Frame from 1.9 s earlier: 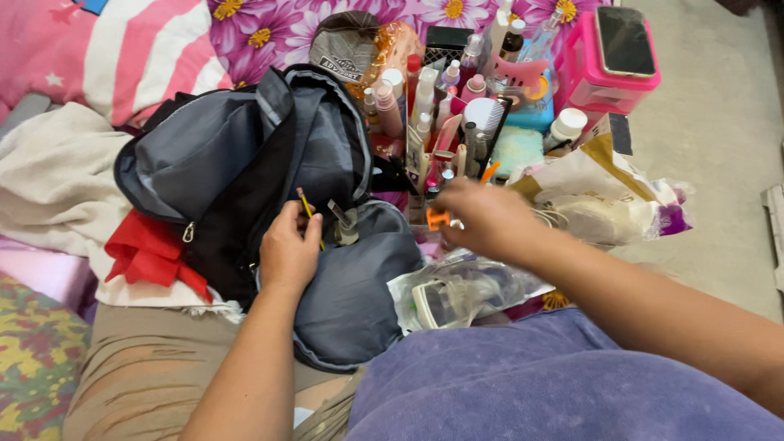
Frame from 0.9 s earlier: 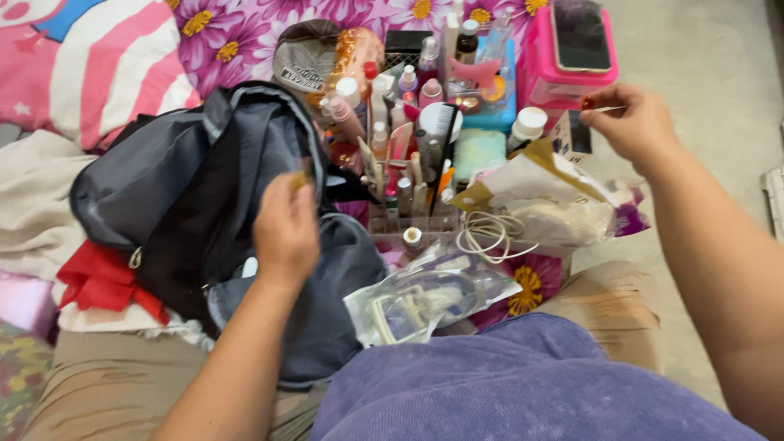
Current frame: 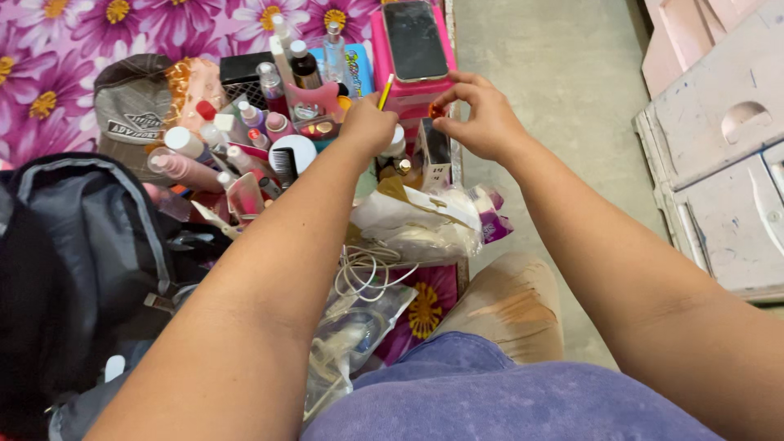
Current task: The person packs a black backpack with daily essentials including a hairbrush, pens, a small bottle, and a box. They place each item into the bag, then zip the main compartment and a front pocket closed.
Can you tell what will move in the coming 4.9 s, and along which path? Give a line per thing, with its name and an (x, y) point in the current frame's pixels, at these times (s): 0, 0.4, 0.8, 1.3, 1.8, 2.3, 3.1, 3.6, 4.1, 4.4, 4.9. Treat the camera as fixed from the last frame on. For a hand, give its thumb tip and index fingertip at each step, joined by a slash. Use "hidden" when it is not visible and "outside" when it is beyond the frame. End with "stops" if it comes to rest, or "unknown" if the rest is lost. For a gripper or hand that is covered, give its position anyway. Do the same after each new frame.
yellow and black striped pencil: (385, 94) (381, 98) (375, 99) (376, 98) (380, 101) (415, 108) (385, 107) (419, 109) (422, 98) (420, 105) (412, 102)
small orange hair clip: (436, 111) (437, 115) (432, 116) (437, 98) hidden hidden hidden hidden hidden hidden (420, 162)
white and black product box: (434, 152) (434, 152) (434, 152) (434, 152) (434, 152) (434, 152) (434, 152) (443, 147) (452, 151) (469, 156) (481, 136)
left hand: (391, 114)/(378, 91) (388, 119)/(378, 94) (386, 117)/(371, 90) (391, 118)/(372, 90) (400, 120)/(381, 94) (393, 127)/(408, 93) (384, 125)/(383, 99) (418, 128)/(421, 128) (415, 119)/(419, 117) (410, 129)/(420, 127) (441, 115)/(425, 131)
right hand: (439, 126)/(439, 108) (440, 131)/(437, 111) (438, 133)/(433, 113) (436, 111)/(432, 94) (437, 103)/(434, 94) (449, 106)/(435, 91) (456, 106)/(455, 82) (436, 165)/(463, 133) (462, 170)/(477, 129) (495, 165)/(502, 125) (522, 143)/(499, 113)

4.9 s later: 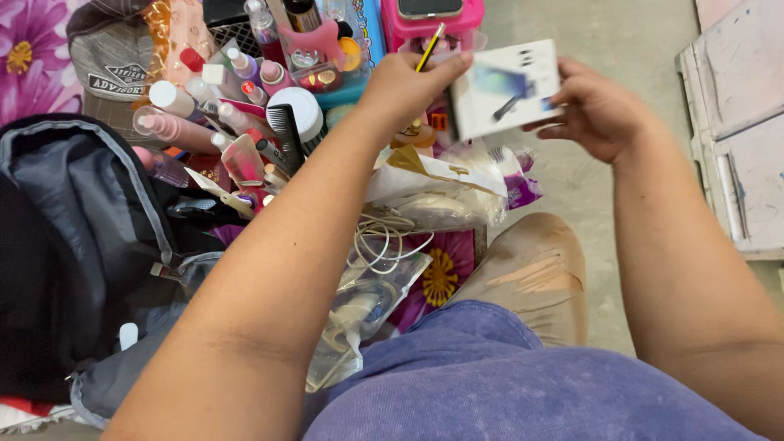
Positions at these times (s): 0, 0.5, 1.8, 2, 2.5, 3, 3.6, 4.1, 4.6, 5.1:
yellow and black striped pencil: (429, 50) (275, 66) (289, 62) (300, 64) (295, 66) (129, 229) (208, 242) (187, 256) stops
white and black product box: (505, 89) (370, 73) (376, 56) (381, 58) (459, 39) (464, 84) (433, 94) (446, 89) (411, 129) (307, 246)
translucent pink plastic drawer: (448, 47) (448, 47) (437, 57) (447, 45) (378, 88) stops
metal nail clipper: (165, 272) (165, 272) (165, 272) (165, 272) (165, 272) (165, 272) (165, 272) (163, 264) (161, 256) (196, 230)
left hand: (462, 65)/(442, 85) (345, 65)/(338, 69) (358, 57)/(346, 54) (366, 55)/(351, 51) (348, 42)/(340, 33) (158, 177)/(160, 175) (236, 203)/(226, 214) (156, 256)/(152, 250) (162, 250)/(153, 257) (183, 227)/(171, 220)
right hand: (552, 96)/(526, 61) (451, 131)/(436, 112) (451, 60)/outside (457, 40)/outside (486, 32)/outside (476, 81)/(490, 35) (428, 125)/(443, 50) (449, 112)/(467, 32) (329, 164)/(332, 110) (270, 247)/(244, 210)

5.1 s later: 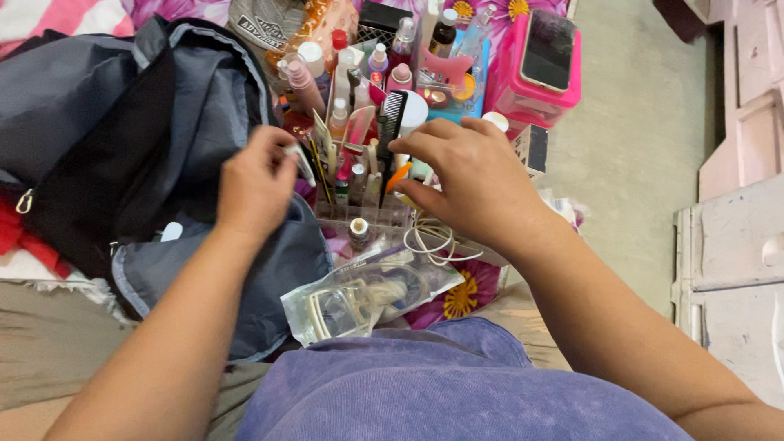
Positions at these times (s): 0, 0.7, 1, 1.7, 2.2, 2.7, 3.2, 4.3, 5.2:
white curved nail file: (172, 232) hidden hidden (275, 156) (373, 164) (408, 145) (402, 171) hidden hidden
small flat purple tool: hidden hidden hidden (256, 124) (356, 134) (357, 160) (384, 148) (408, 183) (423, 175)
left hand: (292, 156)/(287, 146) (216, 190)/(215, 182) (201, 233)/(187, 227) (252, 130)/(258, 112) (351, 127)/(360, 116) (351, 128)/(362, 118) (387, 150)/(383, 138) (419, 156)/(417, 145) (416, 171)/(425, 157)
right hand: (402, 186)/(398, 149) (380, 209)/(376, 181) (368, 220)/(364, 194) (354, 205)/(346, 158) (391, 170)/(390, 161) (414, 162)/(412, 142) (412, 179)/(414, 171) (461, 168)/(453, 154) (425, 196)/(429, 165)

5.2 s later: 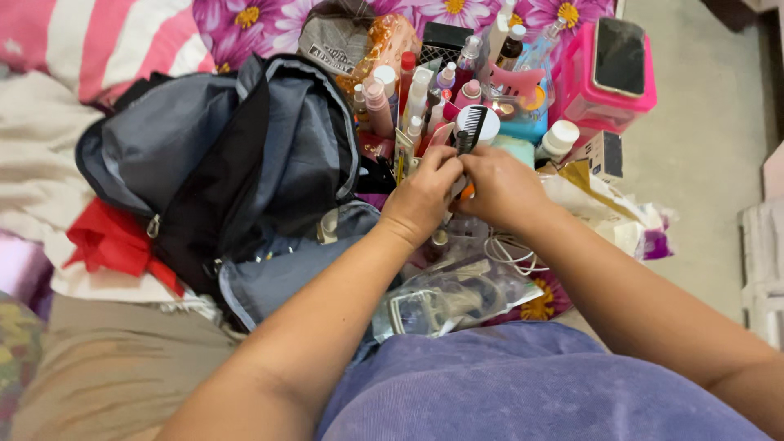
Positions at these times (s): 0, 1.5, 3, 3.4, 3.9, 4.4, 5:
small flat purple tool: (457, 186) (433, 207) stops
black backpack with gray lining: (243, 196) (243, 196) (243, 196) (243, 196) (209, 226) (211, 231) (222, 227)
left hand: (452, 182)/(461, 168) (314, 247)/(304, 226) (423, 223)/(417, 214) (327, 227)/(324, 227) (324, 263)/(310, 244) (277, 252)/(267, 244) (278, 299)/(255, 282)
right hand: (462, 206)/(465, 175) (468, 205)/(464, 206) (486, 209)/(487, 206) (485, 212)/(490, 195) (332, 255)/(325, 243) (316, 246)/(292, 229) (320, 242)/(304, 190)

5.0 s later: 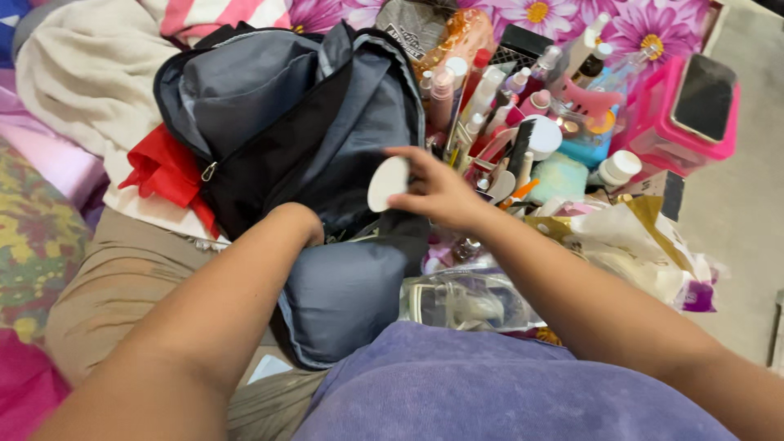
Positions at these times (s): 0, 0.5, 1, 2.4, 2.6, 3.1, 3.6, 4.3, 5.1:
round white fan base: (388, 184) (552, 199) (653, 143) (596, 176) (584, 178) (582, 182) (576, 189) hidden hidden
white handheld mini fan: hidden (362, 199) (381, 168) (641, 112) (657, 125) (633, 144) (627, 157) (692, 176) (692, 176)
orange pencil: hidden hidden hidden (521, 180) (491, 181) (489, 185) (490, 177) (487, 188) (483, 190)
silver metal tweezers: hidden hidden hidden (540, 199) (507, 190) (503, 192) (507, 192) (506, 194) hidden
black backpack with gray lining: (300, 174) (341, 156) stops
left hand: (329, 254)/(308, 236) (366, 199)/(346, 182) (365, 158)/(371, 157) (515, 125)/(538, 136) (482, 132)/(500, 138) (480, 143)/(492, 143) (497, 171)/(504, 152) (502, 181)/(503, 163) (486, 187)/(478, 182)
right hand: (392, 201)/(387, 152) (542, 216)/(555, 181) (660, 161)/(673, 132) (607, 144)/(612, 125) (630, 144)/(632, 135) (604, 162)/(618, 161) (639, 179)/(669, 140) (519, 203)/(525, 174) (524, 201)/(539, 181)

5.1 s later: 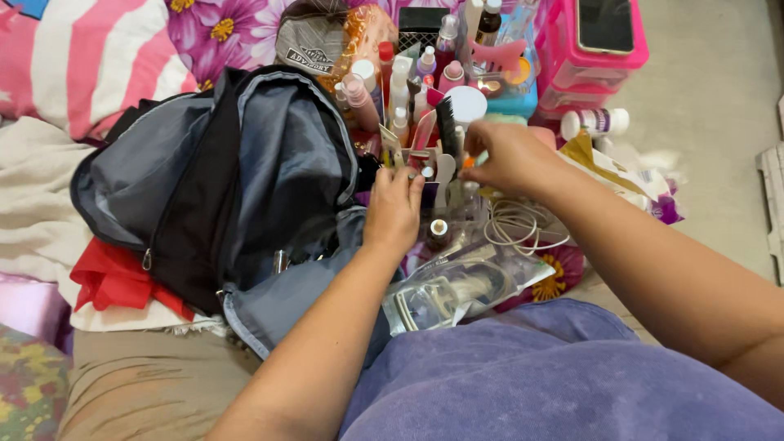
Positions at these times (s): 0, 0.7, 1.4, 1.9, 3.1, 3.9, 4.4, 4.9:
orange pencil: (418, 184) (415, 187) hidden hidden (423, 181) (384, 193) stops
black backpack with gray lining: (230, 218) (230, 218) (230, 218) (213, 253) (253, 210) (228, 233) (227, 243) (228, 242)
left hand: (421, 179)/(413, 175) (409, 192)/(406, 185) (316, 271)/(273, 242) (309, 256)/(300, 240) (422, 212)/(417, 197) (308, 267)/(280, 244) (329, 279)/(306, 241) (318, 276)/(303, 255)
right hand: (464, 177)/(472, 151) (451, 208)/(451, 193) (363, 258)/(361, 247) (336, 248)/(323, 232) (468, 253)/(452, 239) (353, 274)/(325, 249) (364, 278)/(340, 271) (357, 280)/(346, 262)

